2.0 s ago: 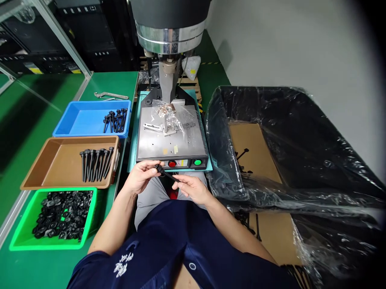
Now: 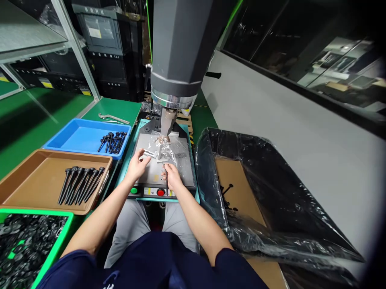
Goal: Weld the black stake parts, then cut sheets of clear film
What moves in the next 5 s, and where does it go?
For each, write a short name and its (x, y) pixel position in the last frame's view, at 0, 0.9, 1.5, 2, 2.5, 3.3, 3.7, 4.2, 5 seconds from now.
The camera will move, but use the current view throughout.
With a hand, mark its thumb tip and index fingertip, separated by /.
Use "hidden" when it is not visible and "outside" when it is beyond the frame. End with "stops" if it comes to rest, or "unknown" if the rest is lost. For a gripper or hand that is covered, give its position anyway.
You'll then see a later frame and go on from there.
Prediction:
black plastic stake: (166, 181) (164, 163) (163, 149) stops
clear plastic film sheet: (164, 151) (174, 146) (168, 144) (167, 144) (166, 149) (166, 148) (166, 148) (166, 147) (170, 148)
left hand: (151, 157)/(146, 150) (162, 141)/(157, 138) (162, 136)/(157, 134) (162, 138)/(157, 135) (161, 140)/(157, 137) (162, 135)/(158, 133) (162, 133)/(158, 133) (154, 134)/(153, 130) (168, 151)/(169, 140)

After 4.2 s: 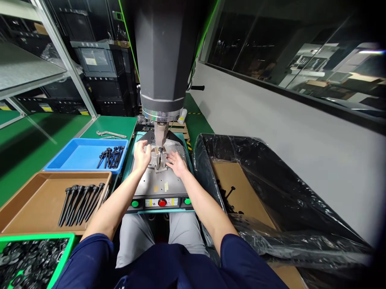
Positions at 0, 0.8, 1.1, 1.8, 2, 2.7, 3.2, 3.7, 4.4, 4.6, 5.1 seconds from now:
left hand: (150, 146)/(149, 143) (165, 160)/(165, 150) (165, 160)/(165, 150) (133, 196)/(126, 187) (133, 202)/(126, 192) (132, 203)/(127, 194) (129, 195)/(127, 190) (152, 154)/(151, 155) (157, 150)/(154, 150) (156, 150)/(154, 148) (154, 148)/(152, 146)
right hand: (176, 151)/(169, 150) (174, 162)/(167, 162) (177, 172)/(169, 172) (190, 197)/(196, 187) (189, 201)/(196, 189) (189, 203)/(197, 190) (189, 203)/(197, 190) (189, 202)/(196, 191) (162, 177)/(159, 171) (160, 159)/(162, 150) (159, 148)/(159, 144)

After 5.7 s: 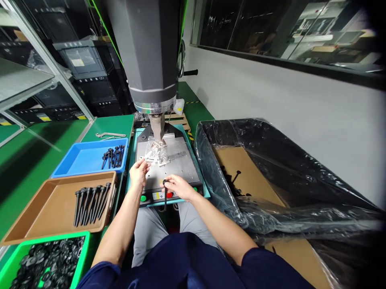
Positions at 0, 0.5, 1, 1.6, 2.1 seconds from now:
black plastic stake: (165, 194) (163, 189) (157, 196) (153, 201) (119, 202)
left hand: (148, 160)/(145, 159) (145, 177)/(141, 174) (156, 197)/(157, 195) (157, 204)/(157, 203) (125, 212)/(124, 206)
right hand: (163, 183)/(164, 182) (161, 187)/(161, 180) (150, 200)/(154, 191) (150, 196)/(149, 188) (144, 204)/(145, 190)

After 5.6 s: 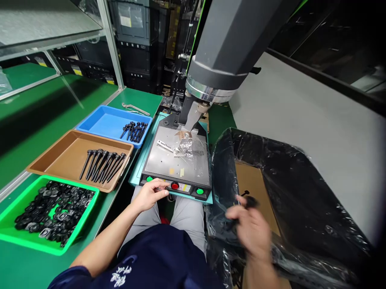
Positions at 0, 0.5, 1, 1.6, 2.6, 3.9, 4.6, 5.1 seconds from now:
black plastic stake: hidden (173, 203) (176, 202) (188, 206) (206, 177) (199, 205) (174, 172) (185, 169)
small black round cap: (166, 188) (169, 198) (174, 198) (183, 188) (208, 166) (196, 192) hidden hidden
left hand: (169, 192)/(170, 186) (171, 202)/(172, 196) (177, 202)/(178, 195) (182, 194)/(187, 183) (184, 165)/(179, 160) (177, 142)/(171, 130) (182, 135)/(179, 128) (182, 132)/(181, 127)

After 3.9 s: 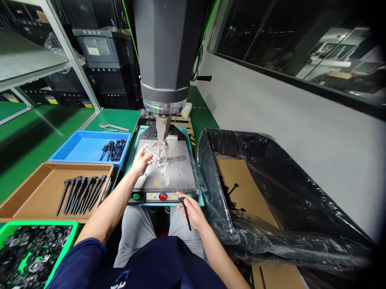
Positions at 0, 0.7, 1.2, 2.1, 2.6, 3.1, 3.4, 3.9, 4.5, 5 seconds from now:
black plastic stake: (186, 213) (155, 184) (165, 179) (160, 153) stops
clear plastic film sheet: (159, 157) (161, 154) (162, 154) (171, 161) (171, 161) (173, 153) (173, 163) (168, 161) (169, 162) (171, 161)
left hand: (153, 154)/(148, 143) (155, 147)/(153, 141) (155, 145)/(154, 140) (157, 145)/(152, 137) (156, 146)/(152, 137) (159, 148)/(154, 137) (159, 149)/(153, 139) (160, 147)/(154, 140) (154, 146)/(153, 141) (166, 154)/(166, 144)
right hand: (183, 198)/(178, 197) (152, 171)/(152, 171) (163, 167)/(162, 164) (161, 144)/(161, 141) (164, 143)/(162, 141) (177, 130)/(176, 125) (176, 147)/(177, 146) (183, 159)/(185, 158) (185, 160)/(187, 158) (187, 160)/(189, 160)

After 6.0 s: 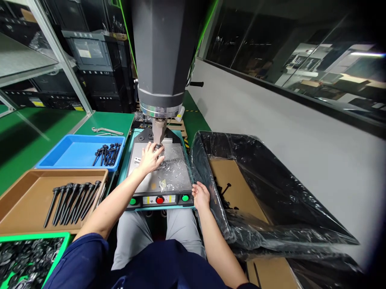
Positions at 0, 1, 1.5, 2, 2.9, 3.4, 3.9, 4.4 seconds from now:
clear plastic film sheet: (171, 166) (171, 166) (171, 166) (171, 166) (171, 166) (166, 167) (164, 162) (166, 159)
left hand: (163, 157)/(163, 148) (144, 169)/(142, 158) (132, 199)/(123, 189) (131, 200)/(124, 190) (154, 175)/(150, 169) (167, 169)/(163, 166) (172, 161)/(164, 151) (165, 155)/(151, 143)

